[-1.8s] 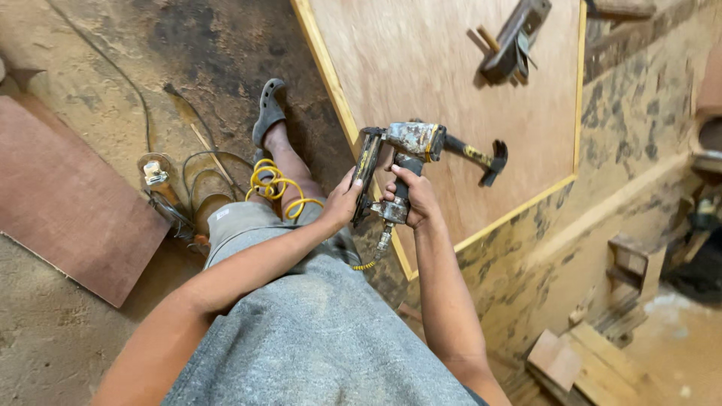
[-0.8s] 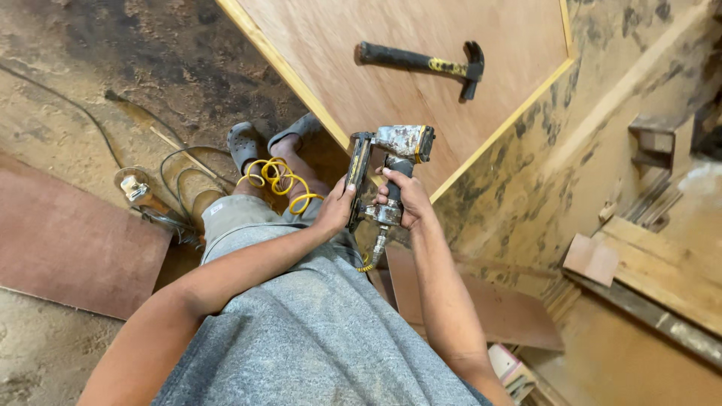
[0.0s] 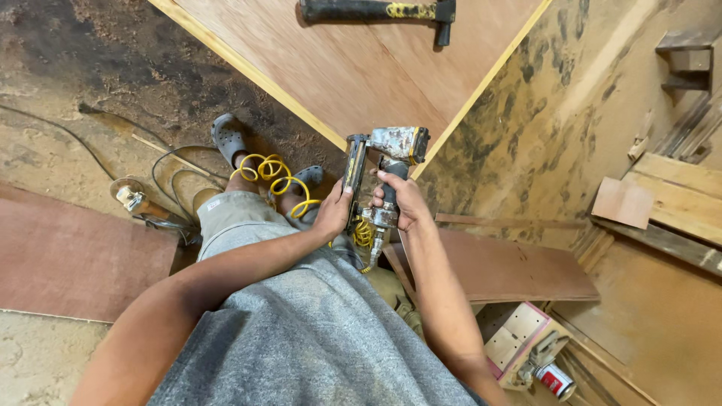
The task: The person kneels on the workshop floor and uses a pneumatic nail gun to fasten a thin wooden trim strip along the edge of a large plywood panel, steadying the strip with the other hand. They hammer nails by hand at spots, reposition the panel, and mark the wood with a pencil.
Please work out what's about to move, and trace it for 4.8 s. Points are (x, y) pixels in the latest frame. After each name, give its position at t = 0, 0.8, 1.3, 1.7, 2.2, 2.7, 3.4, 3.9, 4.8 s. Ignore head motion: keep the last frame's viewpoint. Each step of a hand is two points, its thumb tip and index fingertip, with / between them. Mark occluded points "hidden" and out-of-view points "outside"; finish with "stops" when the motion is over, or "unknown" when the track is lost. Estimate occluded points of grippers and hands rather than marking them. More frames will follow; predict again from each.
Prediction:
pneumatic nail gun: (386, 164) (395, 184) (400, 191) (401, 190) (382, 142) (310, 50) outside outside outside
left hand: (348, 187)/(348, 173) (355, 201)/(355, 189) (361, 205)/(361, 194) (365, 205)/(363, 196) (348, 154)/(355, 152) (287, 84)/(283, 73) (231, 36)/(225, 34) (191, 18)/(187, 19) (195, 2)/outside
right hand: (381, 174)/(375, 174) (389, 192)/(383, 193) (395, 199)/(388, 200) (397, 198)/(390, 199) (376, 151)/(371, 151) (310, 62)/(304, 66) (241, 1)/(239, 11) outside outside

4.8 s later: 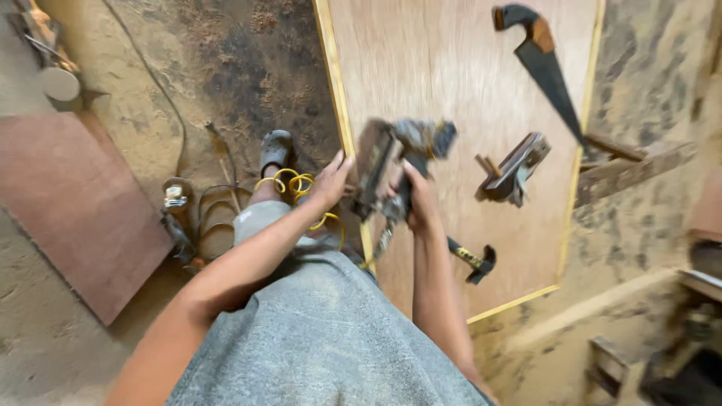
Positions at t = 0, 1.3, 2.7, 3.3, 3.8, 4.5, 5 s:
pneumatic nail gun: (400, 161) (438, 302) stops
black and yellow claw hammer: (466, 256) (466, 256) (358, 124) (376, 197) (433, 209) (425, 208) (425, 208)
left hand: (354, 159)/(346, 144) (346, 143)/(333, 129) outside outside (314, 38)/(309, 55) outside outside
right hand: (408, 160)/(401, 171) (444, 280)/(459, 291) (347, 139)/(356, 144) (364, 204)/(374, 216) (434, 183)/(442, 184) (399, 164)/(404, 168) (385, 155)/(395, 161)

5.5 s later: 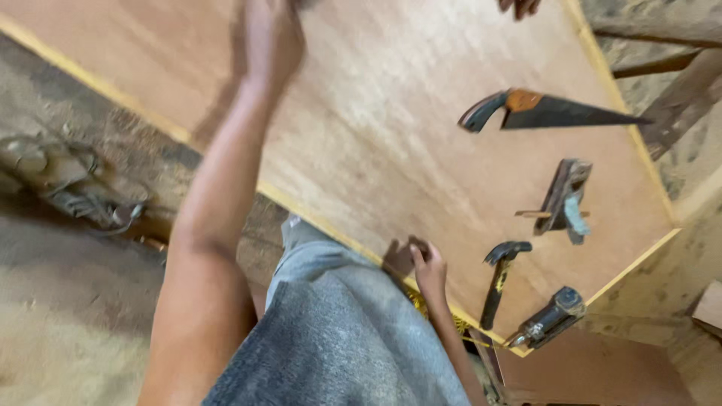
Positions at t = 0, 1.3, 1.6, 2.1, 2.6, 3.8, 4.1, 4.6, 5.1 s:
black pencil: hidden (368, 208) (376, 239) (380, 238) (339, 198) (354, 246) (430, 268) (418, 255) (322, 180)
right hand: (411, 243)/(413, 235) (348, 197)/(337, 193) (361, 228)/(353, 221) (369, 226)/(359, 217) (318, 195)/(318, 184) (339, 239)/(333, 231) (426, 257)/(415, 251) (414, 242)/(400, 249) (299, 184)/(298, 174)

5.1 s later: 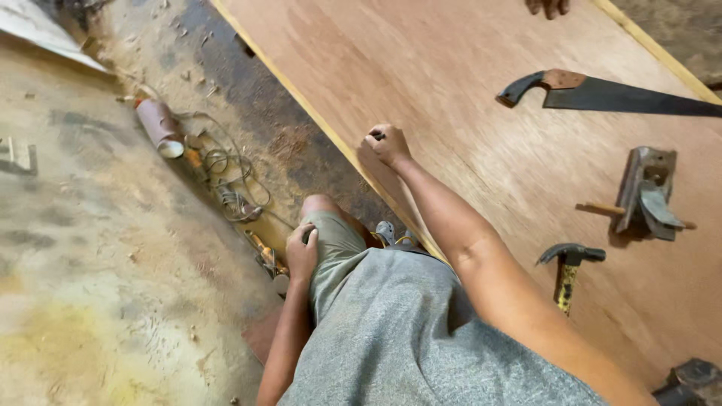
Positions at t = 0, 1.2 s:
black pencil: (378, 135) (497, 223)
left hand: (315, 228)/(313, 222) (331, 212)/(328, 206)
right hand: (359, 131)/(361, 128) (480, 204)/(476, 206)

